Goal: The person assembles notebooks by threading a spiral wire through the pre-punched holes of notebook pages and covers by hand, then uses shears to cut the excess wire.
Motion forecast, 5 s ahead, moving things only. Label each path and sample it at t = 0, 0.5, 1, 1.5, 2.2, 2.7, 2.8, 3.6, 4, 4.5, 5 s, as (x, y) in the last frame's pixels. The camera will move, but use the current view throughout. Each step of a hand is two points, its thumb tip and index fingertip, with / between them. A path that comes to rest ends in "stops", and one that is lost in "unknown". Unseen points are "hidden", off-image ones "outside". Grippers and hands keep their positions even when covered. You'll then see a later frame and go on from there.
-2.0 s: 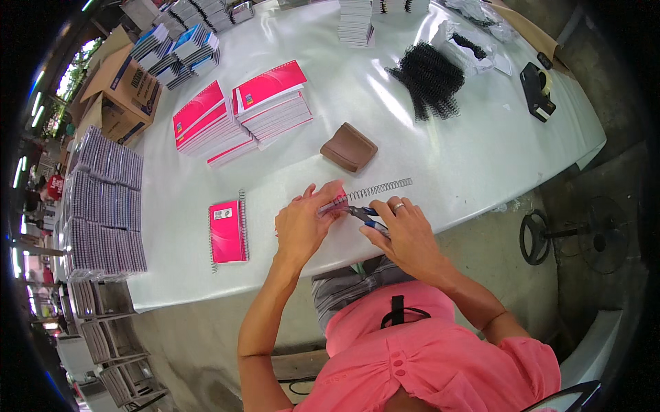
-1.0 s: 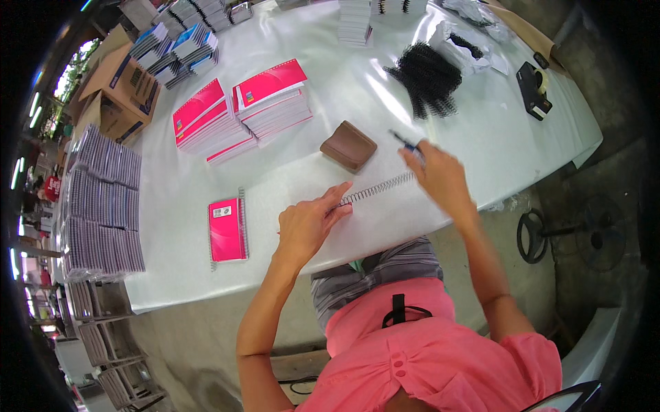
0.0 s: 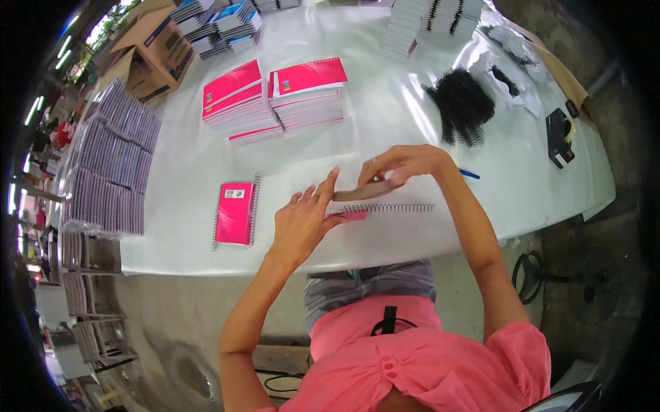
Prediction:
brown rubber pad: (366, 190) (356, 195) (343, 199) (338, 197) (331, 185) (343, 172) (343, 172) (343, 172) (343, 172) (342, 178) (331, 194)
black spiral wire: (387, 208) (374, 205) (370, 212) (364, 205) (363, 201) (362, 198) (363, 200) (362, 194) (362, 203) (359, 200) (354, 223)
left hand: (346, 223)/(335, 166) (334, 221)/(308, 165) (329, 214)/(276, 169) (326, 216)/(283, 175) (323, 214)/(298, 179) (320, 213)/(307, 184) (320, 213)/(308, 185) (319, 211)/(310, 185) (319, 209)/(313, 186) (313, 221)/(312, 193) (318, 217)/(296, 182)
right hand: (386, 191)/(363, 191) (375, 192)/(351, 192) (358, 193)/(347, 188) (351, 193)/(340, 189) (342, 191)/(340, 175) (324, 211)/(321, 201) (320, 214)/(317, 203) (331, 213)/(321, 201) (336, 214)/(328, 202) (363, 182)/(346, 171) (350, 199)/(330, 190)

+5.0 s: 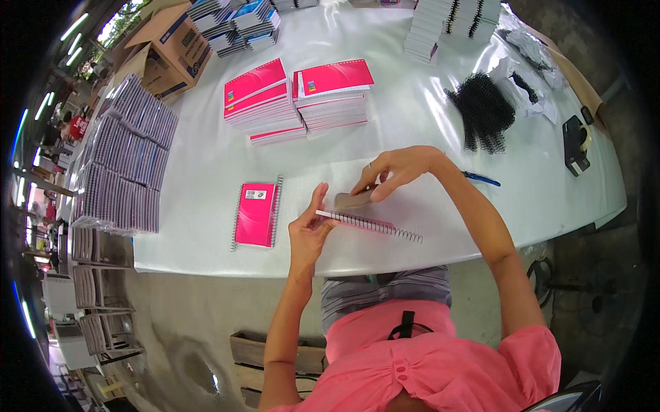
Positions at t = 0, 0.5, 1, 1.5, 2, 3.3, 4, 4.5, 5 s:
blue-handled cutting pliers: (477, 181) (477, 181) (477, 181) (477, 181) (477, 181) (477, 181) (400, 235) (410, 226) (461, 178)
brown rubber pad: (357, 198) (354, 193) (355, 179) stops
pink notebook: (355, 220) (356, 215) (363, 212) (352, 213) (351, 217) (351, 204) (369, 192) (348, 190) (260, 209)
black spiral wire: (378, 228) (374, 210) (368, 205) (366, 203) (367, 200) (358, 192) (378, 193) (355, 192) (277, 208)
left hand: (341, 220)/(319, 185) (339, 215)/(320, 184) (338, 212)/(324, 187) (339, 218)/(338, 194) (339, 223)/(341, 211) (331, 215)/(330, 190) (367, 216)/(366, 183) (341, 212)/(336, 182) (283, 246)/(269, 210)
right hand: (376, 204)/(354, 194) (370, 202)/(350, 190) (368, 194)/(363, 170) (350, 212)/(352, 199) (353, 211)/(349, 200) (449, 179)/(458, 154) (387, 247)/(392, 223) (400, 231)/(396, 224) (419, 148)/(423, 129)

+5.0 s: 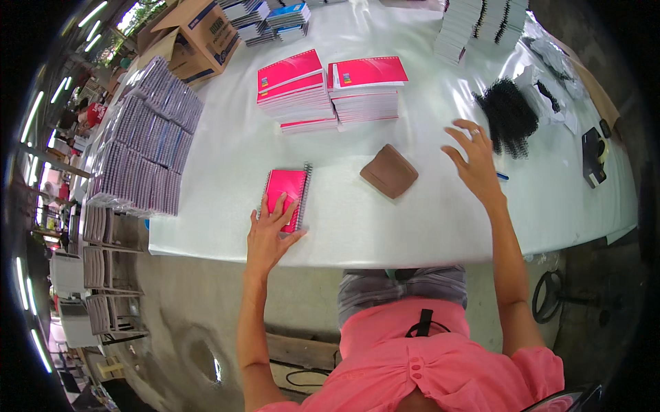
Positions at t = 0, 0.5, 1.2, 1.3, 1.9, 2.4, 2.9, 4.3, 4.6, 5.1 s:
pink notebook: (290, 70) (289, 69) (298, 60) (306, 107) (377, 216) (364, 222) (367, 219) (370, 215) stops
black spiral wire: hidden hidden hidden hidden hidden (476, 100) (480, 102) (446, 188) (437, 190) (432, 191)
left hand: (306, 236)/(294, 200) (276, 225)/(262, 197) (270, 108)/(229, 101) (281, 136)/(235, 121) (393, 217)/(391, 177) (382, 219)/(394, 187) (382, 213)/(388, 178) (392, 211)/(393, 178) stops
right hand: (447, 147)/(452, 129) (306, 67)/(322, 62) (322, 65)/(332, 58) (346, 116)/(360, 108) (403, 216)/(399, 205) (473, 98)/(476, 97) (471, 104)/(472, 95) (420, 194)/(412, 180) (410, 197)/(404, 188) (407, 205)/(400, 199)

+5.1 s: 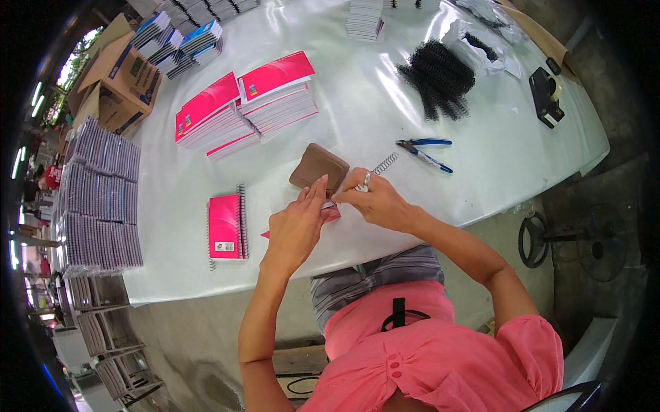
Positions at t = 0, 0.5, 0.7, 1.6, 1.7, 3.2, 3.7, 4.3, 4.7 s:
blue-handled cutting pliers: (423, 150) (423, 150) (423, 150) (423, 150) (423, 150) (423, 150) (421, 149) (331, 226) (340, 224)
brown rubber pad: (319, 169) (319, 169) (317, 172) (342, 187) (339, 197) (304, 202) (332, 171) stops
pink notebook: (304, 220) (304, 223) (304, 225) (307, 221) (307, 220) (308, 221) (266, 200) (290, 192) (295, 196)
black spiral wire: (367, 179) (374, 191) (370, 207) (369, 206) (357, 205) (315, 215) (269, 194) (303, 191) (303, 194)
left hand: (329, 212)/(324, 175) (340, 216)/(334, 181) (343, 229)/(341, 189) (329, 223)/(304, 169) (329, 223)/(301, 169) (301, 219)/(247, 186) (276, 221)/(256, 192) (310, 215)/(286, 191) (300, 218)/(280, 189)
right hand: (345, 200)/(334, 197) (360, 205)/(346, 201) (340, 170)/(324, 165) (353, 193)/(332, 188) (357, 185)/(329, 192) (313, 202)/(298, 196) (403, 162)/(404, 136) (338, 238)/(327, 217) (349, 228)/(339, 219)

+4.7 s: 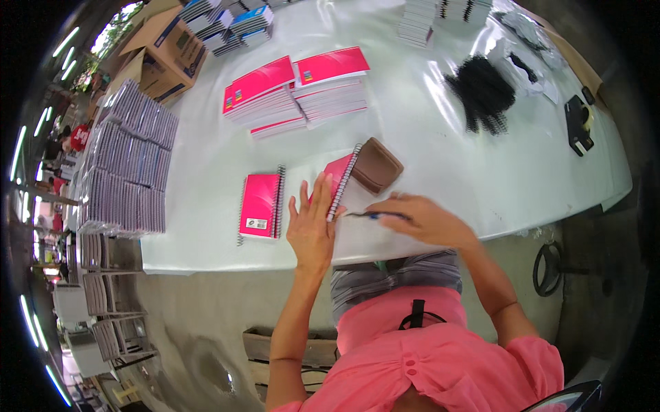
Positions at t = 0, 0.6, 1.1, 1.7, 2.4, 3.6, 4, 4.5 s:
blue-handled cutting pliers: (377, 215) (444, 162) stops
pink notebook: (336, 183) (244, 194) (260, 206) stops
black spiral wire: (344, 182) (243, 187) (243, 205) stops
pink notebook: (262, 79) (262, 79) (262, 79) (264, 85) (360, 205) (366, 208) stops
left hand: (337, 207)/(322, 175) (214, 208)/(226, 167) (246, 206)/(242, 190) (232, 172)/(216, 156) (337, 216)/(338, 188) (367, 207)/(380, 170) stops
right hand: (384, 221)/(376, 211) (277, 202)/(270, 179) (288, 219)/(283, 205) (271, 105)/(264, 99) (375, 214)/(372, 198) (452, 107)/(473, 62) (474, 116)/(467, 68) (471, 132)/(471, 90)

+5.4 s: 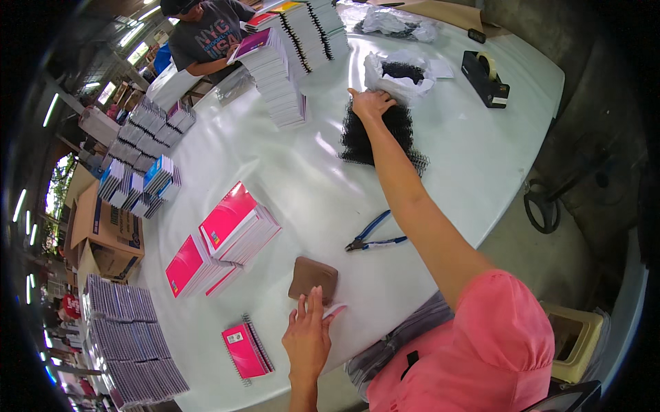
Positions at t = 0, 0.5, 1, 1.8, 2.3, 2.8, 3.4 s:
pile of black spiral wires: (381, 134) (373, 147) (392, 150) (437, 147) (434, 156) stops
black spiral wire: hidden hidden hidden hidden (415, 187) (375, 264) (368, 274)
right hand: (346, 91)/(373, 92) (307, 145)/(318, 143) (378, 198)/(379, 195) (432, 113)/(437, 112) (403, 192)/(406, 180) (355, 276)/(344, 271) (352, 298)/(348, 293)

